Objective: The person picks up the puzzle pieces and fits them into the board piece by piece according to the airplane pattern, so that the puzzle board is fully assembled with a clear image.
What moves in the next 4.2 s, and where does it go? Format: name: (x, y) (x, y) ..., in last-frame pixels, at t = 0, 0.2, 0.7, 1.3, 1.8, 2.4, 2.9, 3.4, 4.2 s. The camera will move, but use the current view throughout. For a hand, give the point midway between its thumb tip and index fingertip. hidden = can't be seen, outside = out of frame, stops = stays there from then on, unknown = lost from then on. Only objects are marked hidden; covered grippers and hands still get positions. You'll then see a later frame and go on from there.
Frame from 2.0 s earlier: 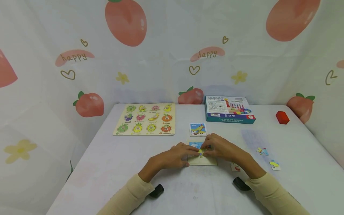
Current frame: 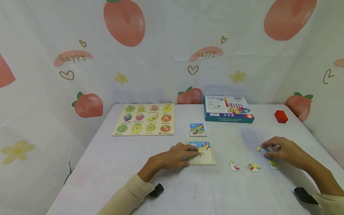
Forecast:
blue and yellow puzzle piece: (262, 150) (262, 150) (261, 149) (258, 147) (239, 146) (218, 149) (209, 150) (206, 151) (206, 151)
right hand: (262, 153) (263, 153) (263, 153) (260, 152) (241, 149) (220, 151) (211, 153) (208, 154) (207, 154)

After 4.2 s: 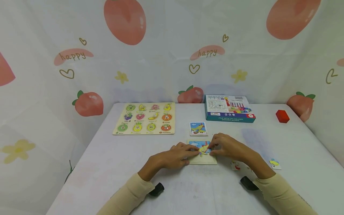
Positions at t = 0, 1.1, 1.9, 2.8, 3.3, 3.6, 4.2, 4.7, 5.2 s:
white puzzle piece with red airplane nose: (236, 167) (236, 167) (236, 167) (236, 167) (235, 166) (236, 166) (235, 167) (234, 166) (223, 160)
left hand: (194, 159) (194, 159) (200, 161) (202, 161) (196, 159) (191, 160) stops
right hand: (208, 154) (206, 154) (209, 151) (222, 159) (233, 169) (236, 172) (235, 172) (235, 172) (224, 164)

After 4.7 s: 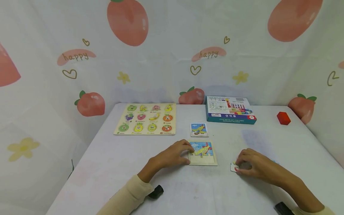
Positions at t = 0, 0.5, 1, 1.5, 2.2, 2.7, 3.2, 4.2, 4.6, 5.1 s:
white puzzle piece with red airplane nose: (235, 167) (224, 161) (209, 158) (199, 158) (194, 158) stops
right hand: (235, 173) (224, 166) (210, 162) (200, 162) (194, 161) stops

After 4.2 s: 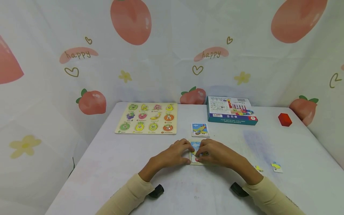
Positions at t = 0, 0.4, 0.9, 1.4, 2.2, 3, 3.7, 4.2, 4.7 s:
yellow, red and white puzzle piece: (259, 169) (259, 169) (259, 169) (259, 169) hidden (256, 170) (255, 170) (247, 165) (228, 160)
right hand: (196, 161) (196, 160) (196, 159) (199, 159) (239, 167) (256, 173) (258, 174) (250, 171) (229, 165)

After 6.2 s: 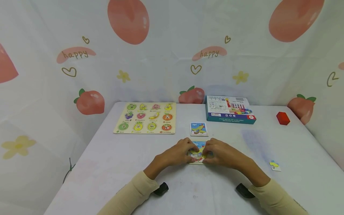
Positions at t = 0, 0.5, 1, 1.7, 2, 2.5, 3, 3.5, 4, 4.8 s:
right hand: (202, 162) (202, 161) (202, 161) (203, 161) (203, 161) (202, 161) (202, 161) (201, 161) (203, 158) (222, 155)

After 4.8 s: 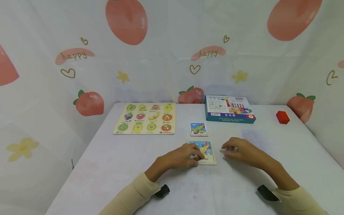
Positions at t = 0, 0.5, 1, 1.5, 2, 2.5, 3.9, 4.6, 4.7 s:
white puzzle piece with yellow wing: hidden hidden (276, 165) (276, 166) (275, 165) (267, 162) (213, 155) (210, 158) (210, 158)
right hand: (222, 155) (254, 160) (273, 165) (278, 169) (277, 169) (269, 166) (213, 159) (210, 161) (210, 161)

